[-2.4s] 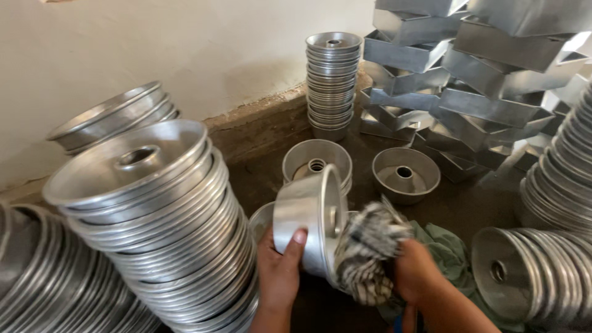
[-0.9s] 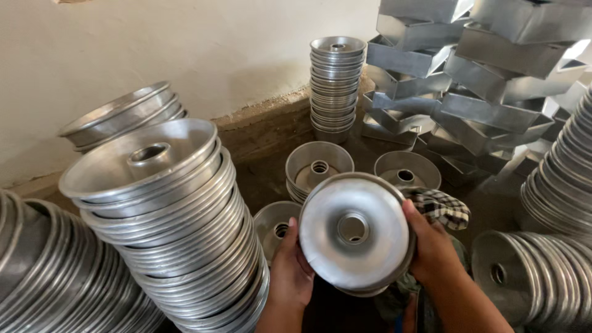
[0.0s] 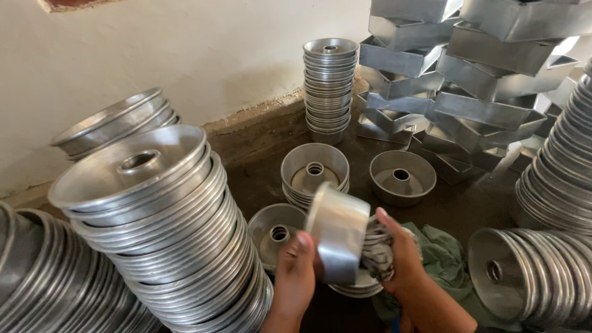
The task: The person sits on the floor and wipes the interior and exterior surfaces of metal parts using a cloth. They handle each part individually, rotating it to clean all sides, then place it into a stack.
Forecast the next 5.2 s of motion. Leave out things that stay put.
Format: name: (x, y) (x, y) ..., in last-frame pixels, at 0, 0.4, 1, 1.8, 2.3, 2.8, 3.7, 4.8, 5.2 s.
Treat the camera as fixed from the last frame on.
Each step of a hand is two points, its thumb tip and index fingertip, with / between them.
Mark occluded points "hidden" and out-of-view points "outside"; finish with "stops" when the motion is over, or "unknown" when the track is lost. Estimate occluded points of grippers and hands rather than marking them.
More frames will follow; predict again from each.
round aluminum tube cake pan: (338, 234) (320, 234) (321, 241) (332, 233) (312, 210) (279, 233) stops
black and white checkered cloth: (377, 248) (322, 262) (404, 238) (367, 260) (433, 231) (436, 230) (405, 260) (409, 268) (409, 268)
short stack of aluminum tube pans: (357, 286) (357, 286) (357, 286) (357, 286) (357, 286) (357, 286) (357, 286) (362, 269) (356, 282)
left hand: (295, 231)/(309, 254) (294, 234)/(335, 243) (266, 241)/(298, 225) (321, 243)/(339, 236) (337, 252)/(333, 240) (310, 263)/(301, 232) (330, 272)/(322, 267) (341, 263)/(322, 243) (328, 263)/(324, 264)
right hand: (384, 209)/(369, 220) (345, 255)/(336, 240) (384, 235)/(373, 227) (382, 237)/(370, 220) (419, 213)/(411, 207) (424, 222)/(427, 219) (394, 250)/(393, 243) (394, 227)/(402, 224) (389, 255)/(400, 248)

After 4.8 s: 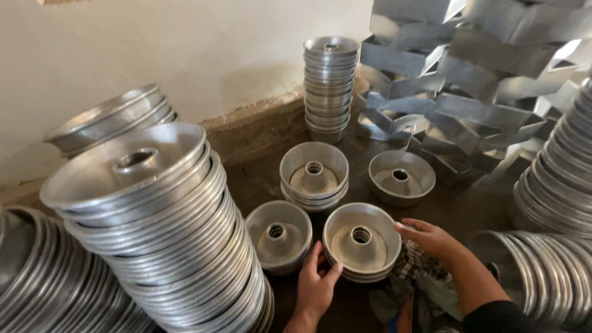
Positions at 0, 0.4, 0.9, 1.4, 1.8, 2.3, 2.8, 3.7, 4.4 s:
round aluminum tube cake pan: (362, 238) (354, 252) (353, 257) (359, 245) (377, 244) (376, 247) (378, 249) (364, 240) (366, 227)
short stack of aluminum tube pans: (361, 270) (355, 284) (354, 289) (358, 278) (358, 263) (356, 266) (359, 273) (352, 271) (352, 275)
left hand: (339, 263)/(320, 243) (326, 263)/(321, 264) (325, 275)/(315, 271) (331, 259)/(331, 263) (346, 273)/(336, 255) (347, 282)/(318, 251) (341, 278)/(329, 257) (331, 263)/(321, 237) (331, 263)/(329, 239)
right hand: (392, 227)/(400, 225) (387, 255)/(398, 248) (390, 255)/(387, 241) (392, 258)/(402, 240) (349, 278)/(362, 273) (357, 277)/(368, 277) (363, 276)/(369, 275) (354, 279)/(356, 271) (371, 272)/(370, 262)

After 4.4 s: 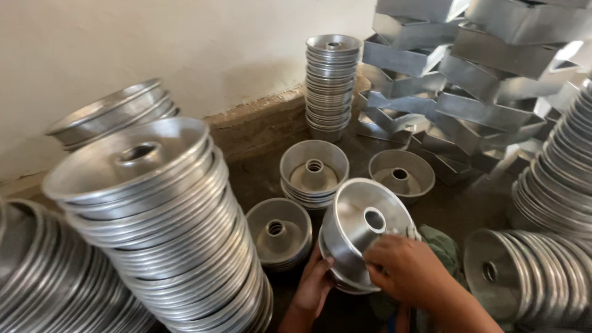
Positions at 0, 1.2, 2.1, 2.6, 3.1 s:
round aluminum tube cake pan: (366, 225) (385, 250) (359, 236) (360, 234) (354, 236)
black and white checkered cloth: (411, 271) (411, 271) (414, 258) (419, 246) (487, 182)
short stack of aluminum tube pans: (352, 273) (372, 276) stops
left hand: (330, 261)/(329, 237) (376, 293)/(355, 230) (370, 280)/(327, 222) (371, 279)/(327, 221) (351, 260)/(315, 226)
right hand: (370, 270)/(369, 260) (426, 247)/(439, 238) (423, 271)/(423, 255) (428, 220)/(440, 232) (466, 205)/(470, 199)

